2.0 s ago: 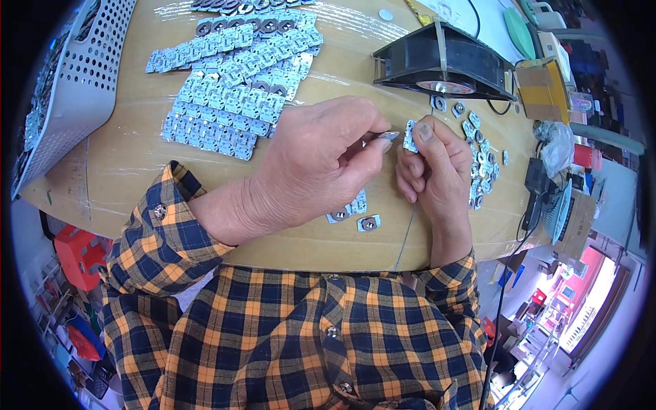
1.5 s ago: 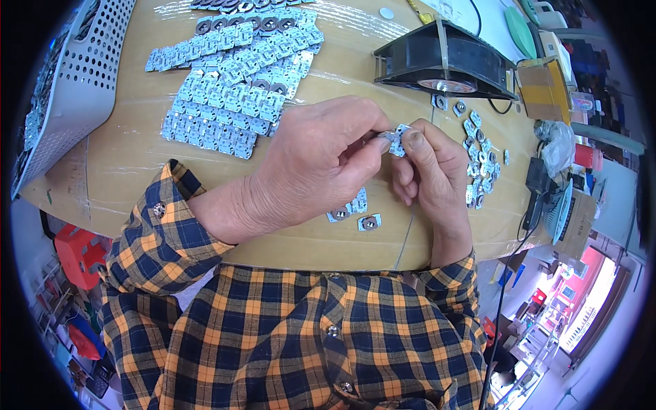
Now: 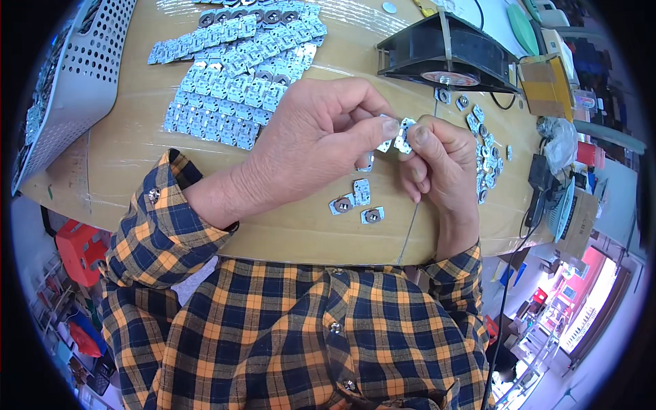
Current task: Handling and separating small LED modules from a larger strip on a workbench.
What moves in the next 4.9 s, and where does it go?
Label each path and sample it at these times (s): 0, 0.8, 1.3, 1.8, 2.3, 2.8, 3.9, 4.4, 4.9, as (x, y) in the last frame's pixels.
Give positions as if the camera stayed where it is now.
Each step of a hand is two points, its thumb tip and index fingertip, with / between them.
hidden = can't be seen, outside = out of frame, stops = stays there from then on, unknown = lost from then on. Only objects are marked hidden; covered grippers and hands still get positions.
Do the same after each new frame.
LED module strip: (275, 44) (275, 44) (275, 44) (275, 44) (275, 44) (275, 44) (248, 46) (344, 116) (347, 135)
LED module strip: (203, 39) (203, 39) (203, 39) (203, 39) (203, 39) (203, 39) (160, 59) (202, 39) (202, 39)
small LED module: (406, 135) (407, 141) (386, 177) (386, 177) (386, 177) (386, 177) hidden hidden hidden
small LED module: (386, 134) (391, 136) (390, 136) (391, 138) (406, 152) (404, 138) hidden hidden hidden
left hand: (393, 132)/(389, 129) (376, 139)/(392, 127) (377, 142)/(393, 135) (383, 139)/(384, 130) (402, 145)/(398, 153) (385, 149)/(387, 135) (269, 44)/(263, 19) (317, 125)/(345, 91) (319, 141)/(352, 112)
right hand: (415, 128)/(404, 155) (418, 125)/(407, 158) (439, 117)/(423, 145) (418, 136)/(407, 162) (425, 137)/(410, 173) (425, 126)/(415, 163) (442, 121)/(445, 128) (431, 128)/(410, 146) (428, 142)/(410, 163)

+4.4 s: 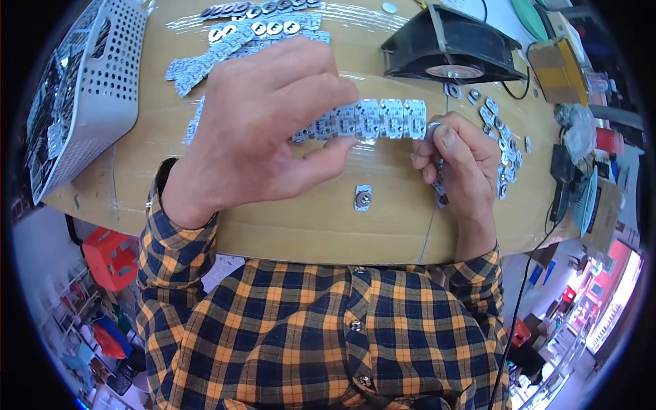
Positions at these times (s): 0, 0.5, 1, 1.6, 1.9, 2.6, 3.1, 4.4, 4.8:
LED module strip: (354, 120) (360, 139) (365, 149) (368, 126) (388, 144) (389, 135) (394, 137) (367, 149) (368, 160)
small LED module: hidden hidden hidden (425, 134) (420, 137) (418, 138) (415, 138) (409, 184) (409, 184)
left hand: (330, 131)/(350, 97) (334, 146)/(360, 115) (376, 150)/(382, 129) (393, 134)/(393, 131) (377, 143)/(399, 127) (370, 136)/(391, 116) (372, 137)/(391, 125) (379, 146)/(390, 137) (397, 158)/(395, 152)
right hand: (441, 126)/(424, 145) (440, 139)/(425, 161) (423, 142)/(418, 162) (437, 121)/(426, 149) (430, 125)/(421, 151) (429, 124)/(420, 156) (427, 122)/(419, 149) (411, 155)/(412, 157) (416, 159)/(413, 175)

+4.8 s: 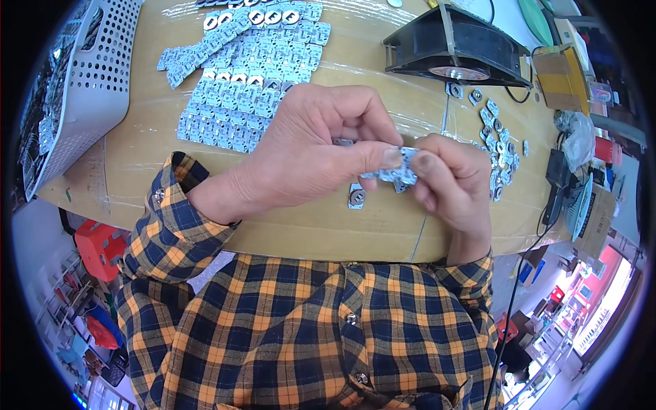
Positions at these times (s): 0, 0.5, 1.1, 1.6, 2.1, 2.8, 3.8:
LED module strip: (364, 157) (395, 162) (372, 158) (376, 133) (379, 129) (377, 117) (370, 127)
small LED module: hidden (415, 168) (412, 165) (410, 135) (419, 129) (419, 122) (412, 122)
left hand: (394, 158)/(392, 151) (381, 159)/(407, 152) (384, 162)/(393, 150) (373, 138)/(384, 126) (376, 134)/(387, 122) (392, 116)/(397, 107) (390, 132)/(390, 114)
right hand: (414, 158)/(409, 174) (432, 155)/(421, 182) (429, 156)/(411, 180) (422, 122)/(417, 152) (429, 115)/(428, 150) (430, 118)/(425, 134) (415, 124)/(424, 130)

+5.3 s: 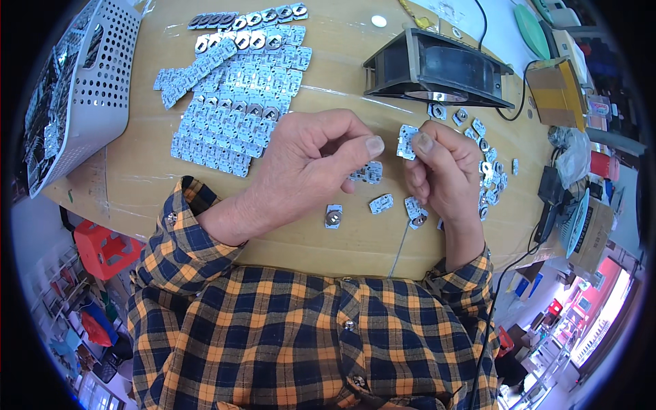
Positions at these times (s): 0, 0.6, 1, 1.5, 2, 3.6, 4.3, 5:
LED module strip: (357, 170) (352, 157) (356, 159) (356, 165) (356, 164) (343, 146) (341, 145) (341, 140)
small LED module: (407, 142) (406, 146) (398, 152) (398, 161) (397, 161) (395, 130) stops
left hand: (378, 145)/(374, 154) (372, 167)/(378, 138) (377, 167)/(395, 135) (378, 179)/(394, 144) (380, 179)/(390, 147) (367, 151)/(368, 133) (365, 151)/(365, 131) (354, 146)/(360, 123)
right hand: (417, 134)/(416, 164) (417, 139)/(415, 167) (413, 140)/(404, 171) (415, 147)/(409, 178) (417, 145)/(405, 177) (402, 128)/(404, 145) (393, 127)/(408, 141) (397, 130)/(411, 144)

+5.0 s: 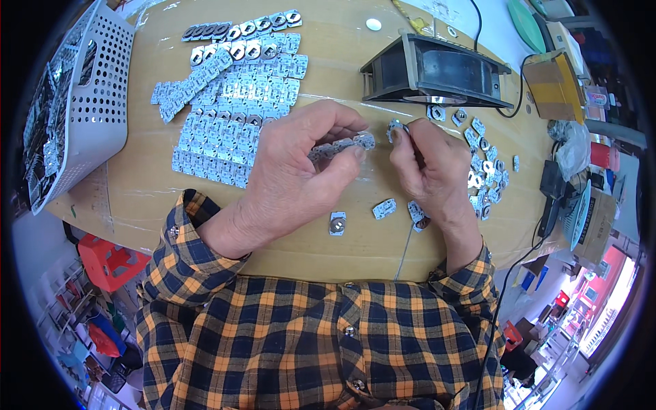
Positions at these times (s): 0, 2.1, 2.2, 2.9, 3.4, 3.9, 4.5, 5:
LED module strip: (341, 147) (363, 149) (365, 152) (364, 161) (364, 158) (369, 168) (361, 175) (363, 165)
small LED module: (395, 131) (400, 147) (401, 147) (408, 167) (409, 186) (384, 184) stops
left hand: (355, 152)/(360, 128) (359, 153)/(374, 138) (359, 154)/(375, 140) (372, 165)/(383, 152) (377, 167)/(387, 155) (389, 172)/(396, 159) (380, 182)/(388, 172) (379, 171)/(384, 158)
right hand: (397, 134)/(411, 146) (411, 138)/(406, 166) (411, 137)/(408, 165) (419, 156)/(422, 176) (416, 166)/(426, 183) (418, 160)/(413, 184) (394, 184)/(400, 202) (401, 166)/(399, 184)

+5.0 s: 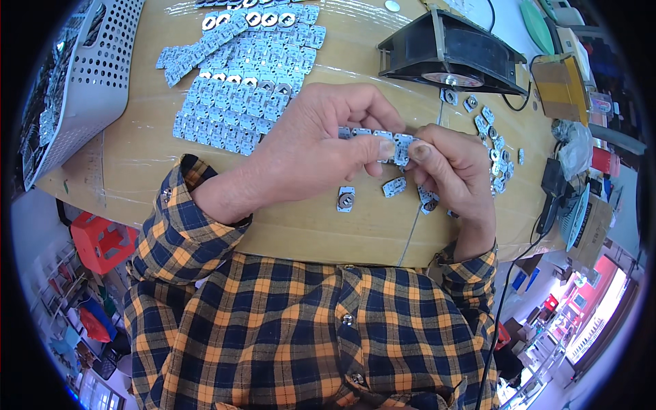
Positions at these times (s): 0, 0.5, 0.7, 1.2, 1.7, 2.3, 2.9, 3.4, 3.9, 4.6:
LED module strip: (376, 141) (377, 133) (379, 133) (385, 125) (388, 120) (393, 131) (389, 128) (378, 128) (383, 124) (390, 131)
small LED module: hidden hidden hidden (414, 131) (415, 130) (422, 137) (420, 138) (411, 150) (401, 160) hidden
left hand: (394, 147)/(398, 136) (387, 134)/(386, 123) (388, 134)/(389, 122) (383, 132)/(397, 114) (380, 129)/(396, 110) (387, 141)/(405, 122) (384, 138)/(399, 119) (385, 137)/(399, 122) (390, 132)/(399, 122) (394, 130)/(404, 126)
right hand: (415, 144)/(411, 164) (421, 126)/(413, 155) (419, 131)/(414, 155) (427, 117)/(421, 149) (426, 116)/(423, 150) (433, 123)/(425, 151) (432, 122)/(422, 151) (421, 122)/(417, 153) (424, 129)/(416, 154) (433, 128)/(427, 166)

